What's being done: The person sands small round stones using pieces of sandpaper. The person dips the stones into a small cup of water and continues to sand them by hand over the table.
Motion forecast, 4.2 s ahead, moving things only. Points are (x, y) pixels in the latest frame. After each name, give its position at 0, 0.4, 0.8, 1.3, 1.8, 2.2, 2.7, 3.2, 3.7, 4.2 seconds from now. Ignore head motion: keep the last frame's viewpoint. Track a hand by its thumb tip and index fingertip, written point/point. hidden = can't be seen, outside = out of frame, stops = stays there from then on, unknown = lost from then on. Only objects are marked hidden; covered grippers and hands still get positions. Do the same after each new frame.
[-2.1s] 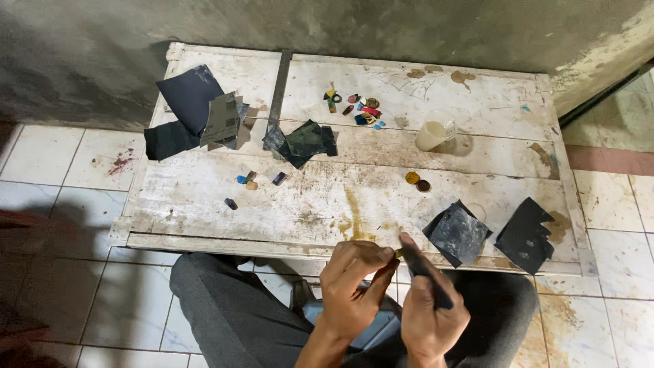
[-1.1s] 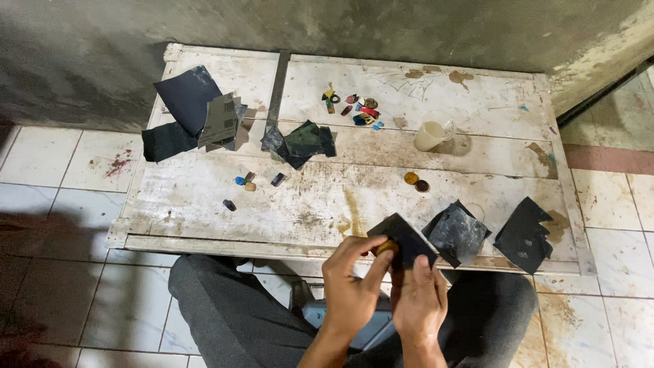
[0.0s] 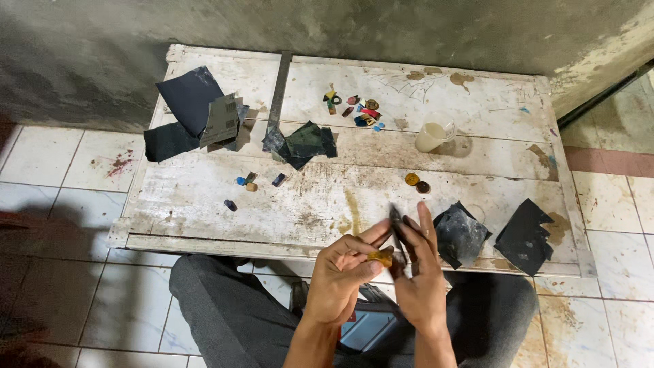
round amber stone: (381, 258) (375, 249) (387, 244) (378, 242) (377, 242) (373, 242) (376, 239) (380, 241) (374, 244) (380, 243)
folded black sandpaper piece: (401, 238) (395, 256) (405, 251) (393, 251) (386, 250) (381, 249) (388, 255) (396, 245) (388, 252) (393, 249)
left hand: (380, 265)/(378, 254) (381, 254)/(375, 243) (388, 248)/(387, 237) (380, 248)/(375, 237) (377, 248)/(377, 238) (375, 248)/(373, 235) (380, 249)/(373, 234) (381, 246)/(377, 238) (376, 248)/(372, 239) (383, 249)/(379, 239)
right hand: (390, 257)/(400, 223) (396, 268)/(401, 250) (407, 258)/(403, 232) (393, 262)/(391, 247) (394, 255)/(393, 232) (388, 256)/(388, 233) (390, 263)/(380, 259) (397, 249)/(391, 243) (389, 255)/(386, 236) (402, 252)/(399, 233)

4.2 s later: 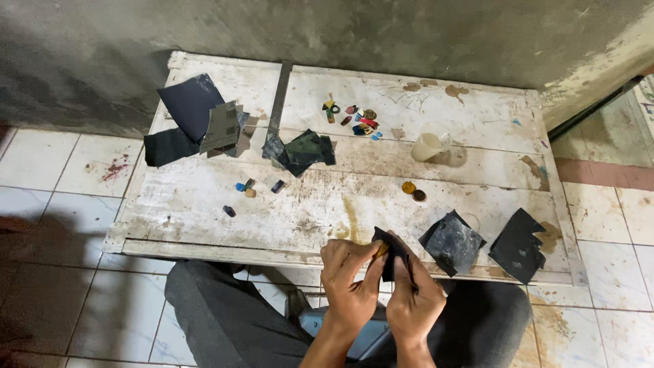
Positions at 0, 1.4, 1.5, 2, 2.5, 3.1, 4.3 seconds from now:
round amber stone: (380, 249) (365, 262) (367, 264) (384, 268) stops
folded black sandpaper piece: (392, 256) (424, 282) (424, 283) (408, 283) (402, 283) (402, 288) (404, 268)
left hand: (383, 255)/(380, 245) (359, 260)/(368, 250) (365, 264)/(370, 254) (389, 270)/(389, 260) (379, 266)/(385, 253) (378, 265)/(380, 260) (380, 262)/(376, 264)
right hand: (402, 259)/(398, 240) (438, 278)/(438, 275) (433, 281)/(435, 274) (414, 280)/(403, 275) (406, 281)/(400, 266) (406, 284)/(395, 279) (411, 266)/(404, 255)

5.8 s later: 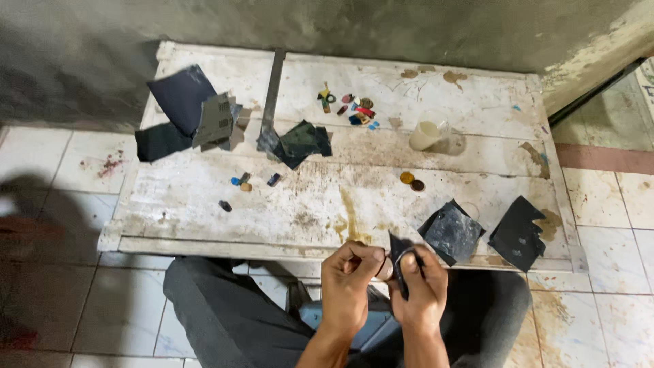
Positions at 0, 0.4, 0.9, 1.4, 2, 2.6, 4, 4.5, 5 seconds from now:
round amber stone: (384, 268) (389, 267) (388, 261) (392, 264) (398, 272) (401, 273) (390, 262) (399, 272) (383, 280)
folded black sandpaper piece: (401, 261) (405, 263) (407, 270) (410, 260) (417, 260) (418, 261) (407, 259) (417, 255) (420, 290)
left hand: (379, 254)/(380, 258) (382, 258)/(381, 261) (385, 259)/(388, 243) (388, 260)/(389, 250) (399, 272)/(406, 255) (401, 275)/(399, 262) (384, 256)/(384, 255) (400, 270)/(404, 258) (379, 273)/(388, 264)
right hand: (409, 256)/(398, 255) (414, 264)/(405, 253) (414, 267)/(404, 266) (417, 260)/(408, 258) (426, 259)/(416, 254) (427, 260)/(418, 260) (415, 260)/(415, 246) (425, 252)/(418, 247) (432, 293)/(427, 278)

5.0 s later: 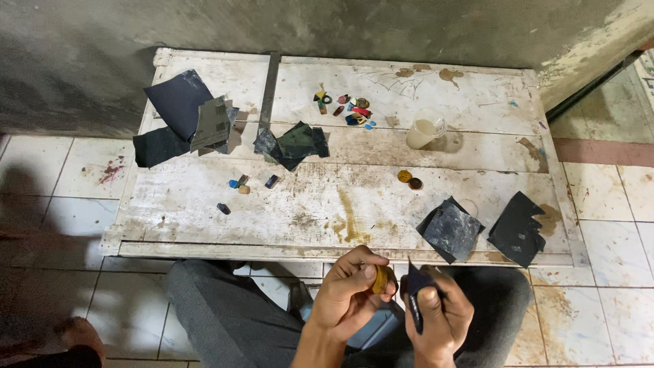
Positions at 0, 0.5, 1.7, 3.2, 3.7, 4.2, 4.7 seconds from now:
round amber stone: (379, 279) (394, 279) (379, 260) hidden hidden (449, 90) (444, 101)
folded black sandpaper piece: (417, 288) (410, 275) (396, 279) (381, 204) (378, 206) (379, 213) (378, 214)
left hand: (375, 272)/(384, 264) (392, 272)/(391, 263) (372, 254)/(374, 245) (440, 116)/(452, 92) (436, 113)/(446, 100) (449, 87)/(460, 83) (445, 107)/(450, 96)
right hand: (428, 292)/(424, 276) (419, 278)/(424, 260) (402, 281)/(402, 264) (385, 209)/(380, 208) (385, 206)/(377, 208) (387, 211)/(379, 212) (385, 212)/(379, 213)

